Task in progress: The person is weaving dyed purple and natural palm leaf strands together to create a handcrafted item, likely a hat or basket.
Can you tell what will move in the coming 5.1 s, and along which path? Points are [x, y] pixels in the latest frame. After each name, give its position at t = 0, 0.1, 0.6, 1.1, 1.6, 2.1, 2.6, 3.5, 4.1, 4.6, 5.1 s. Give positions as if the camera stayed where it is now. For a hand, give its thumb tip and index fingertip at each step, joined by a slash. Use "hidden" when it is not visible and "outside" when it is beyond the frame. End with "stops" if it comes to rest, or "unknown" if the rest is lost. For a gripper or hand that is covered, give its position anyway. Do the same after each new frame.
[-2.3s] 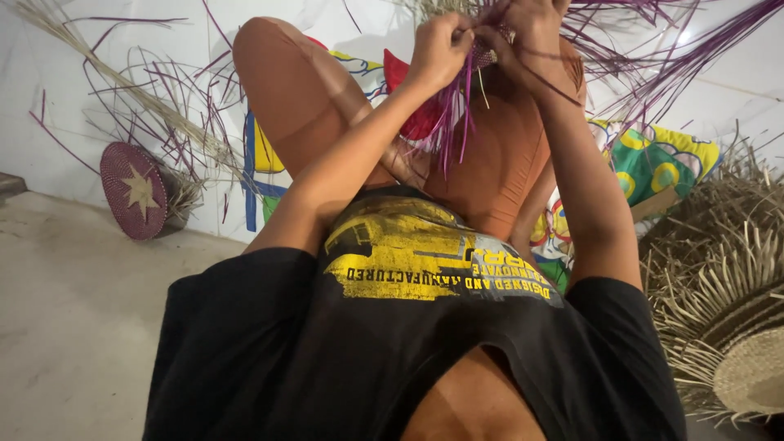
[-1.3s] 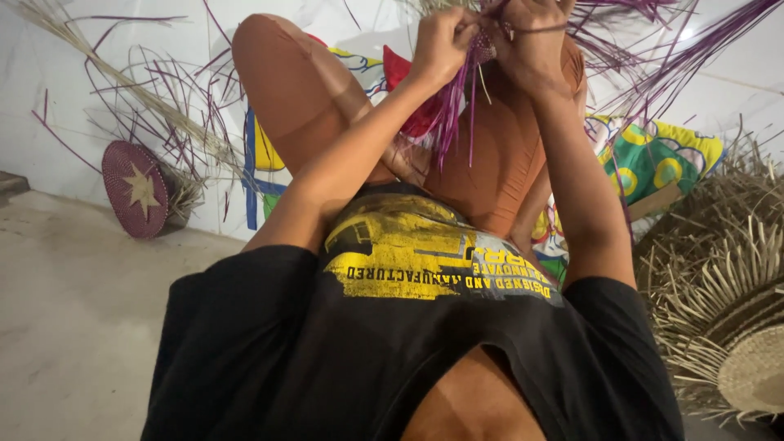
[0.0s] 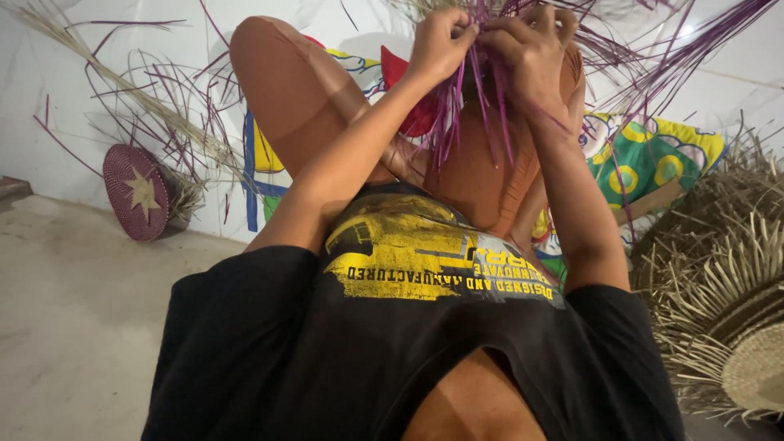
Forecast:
left hand: [474, 31]/[471, 33] [473, 33]/[472, 35] [475, 32]/[477, 19] [477, 34]/[475, 28] [476, 33]/[469, 34] [475, 30]/[470, 28] [477, 33]/[477, 17] [476, 31]/[471, 31] [475, 34]/[466, 42] [472, 47]/[462, 28] [473, 44]/[464, 36]
right hand: [484, 36]/[482, 37] [490, 31]/[487, 26] [488, 29]/[493, 27] [492, 21]/[490, 18] [494, 28]/[490, 32] [493, 32]/[494, 24] [489, 22]/[505, 6] [497, 36]/[511, 28] [483, 75]/[489, 73] [484, 42]/[481, 34] [489, 44]/[487, 37]

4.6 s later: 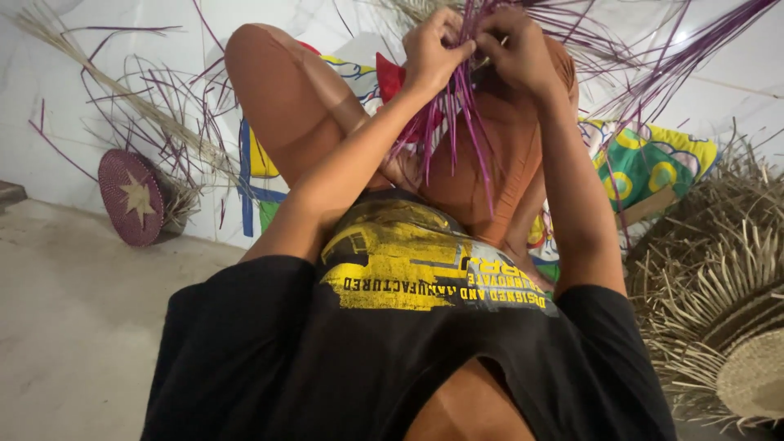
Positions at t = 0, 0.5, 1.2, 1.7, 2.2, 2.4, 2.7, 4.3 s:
left hand: [471, 46]/[460, 27] [472, 42]/[463, 35] [463, 48]/[455, 41] [448, 39]/[441, 39] [447, 31]/[446, 35] [447, 31]/[446, 36] [450, 29]/[450, 24] [460, 32]/[462, 25]
right hand: [483, 41]/[481, 33] [489, 42]/[487, 36] [488, 48]/[491, 45] [489, 35]/[494, 38] [488, 39]/[490, 27] [462, 52]/[464, 33] [465, 23]/[471, 17] [474, 22]/[478, 13]

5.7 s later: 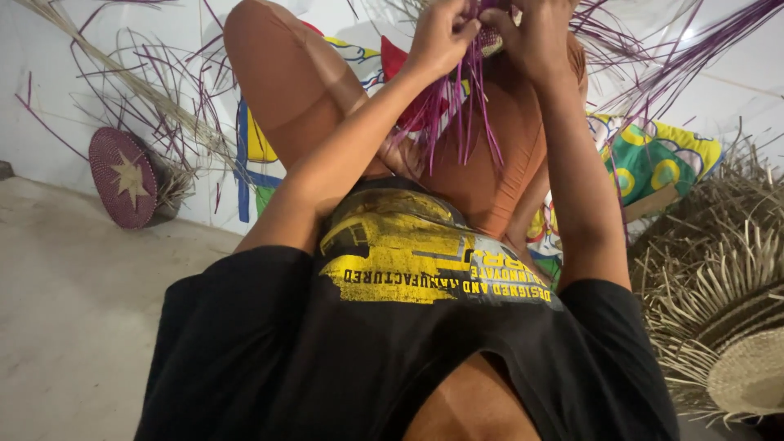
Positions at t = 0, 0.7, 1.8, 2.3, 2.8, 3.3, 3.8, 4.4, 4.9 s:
right hand: [488, 19]/[499, 13] [488, 18]/[499, 10] [498, 38]/[504, 28] [507, 32]/[511, 34] [514, 14]/[515, 10] unknown

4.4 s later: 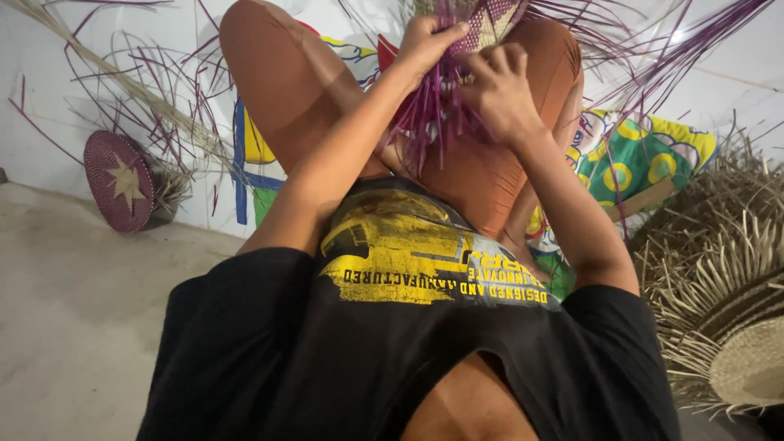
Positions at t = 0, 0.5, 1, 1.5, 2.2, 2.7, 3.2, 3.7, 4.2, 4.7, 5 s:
left hand: [464, 33]/[463, 34] [470, 42]/[468, 30] [472, 43]/[472, 28] [474, 35]/[465, 26] [481, 14]/[441, 33] [454, 30]/[452, 27] [453, 34]/[452, 34] [459, 23]/[458, 26] [462, 20]/[462, 21] [461, 21]/[458, 28] [457, 16]/[455, 23]
right hand: [468, 98]/[468, 101] [490, 32]/[487, 27] unknown

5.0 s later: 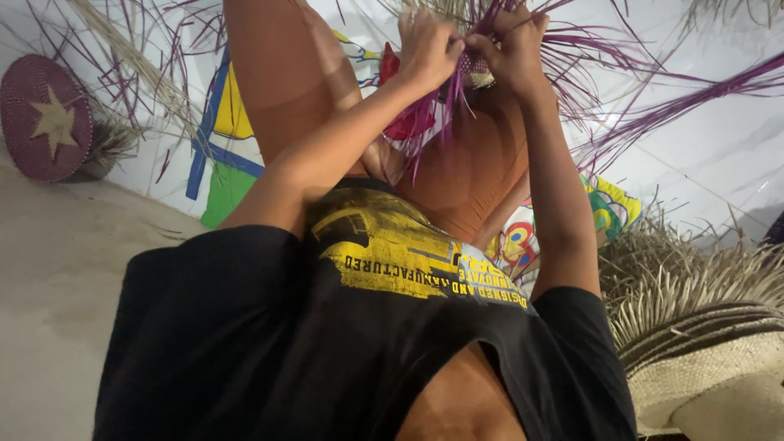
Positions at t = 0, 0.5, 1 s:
right hand: [468, 45]/[474, 39] [467, 63]/[466, 51] [468, 59]/[472, 51]

